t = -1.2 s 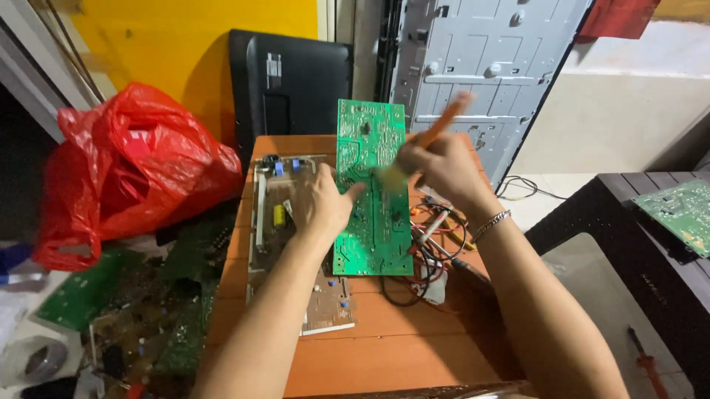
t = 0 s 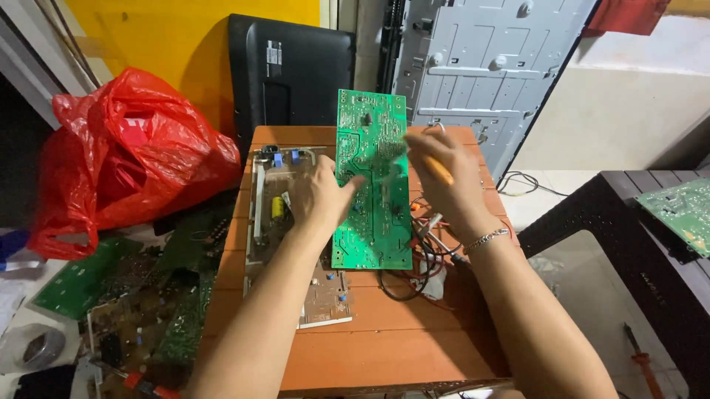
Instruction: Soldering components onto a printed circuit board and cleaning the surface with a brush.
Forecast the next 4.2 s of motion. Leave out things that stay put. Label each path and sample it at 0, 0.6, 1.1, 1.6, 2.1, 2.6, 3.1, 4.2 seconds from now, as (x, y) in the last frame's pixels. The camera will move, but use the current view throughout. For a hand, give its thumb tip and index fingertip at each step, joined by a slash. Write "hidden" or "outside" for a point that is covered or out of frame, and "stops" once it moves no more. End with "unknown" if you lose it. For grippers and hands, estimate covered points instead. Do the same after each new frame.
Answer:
long green circuit board: (372, 180) (372, 181) (372, 180) (374, 191) (374, 199) (374, 187) (374, 180) (375, 180)
orange-handled brush: (422, 158) (416, 171) (424, 158) (419, 174) (428, 179) (405, 192) (397, 199) (449, 147)
left hand: (365, 178)/(333, 172) (365, 180)/(334, 172) (363, 179)/(333, 169) (360, 182)/(334, 174) (362, 182)/(339, 166) (348, 175)/(333, 174) (342, 172)/(334, 173) (337, 171)/(337, 174)
right hand: (409, 154)/(402, 137) (397, 165)/(389, 165) (400, 171)/(394, 158) (401, 170)/(398, 157) (393, 169)/(394, 167) (375, 221)/(366, 208) (375, 224)/(363, 208) (431, 140)/(426, 142)

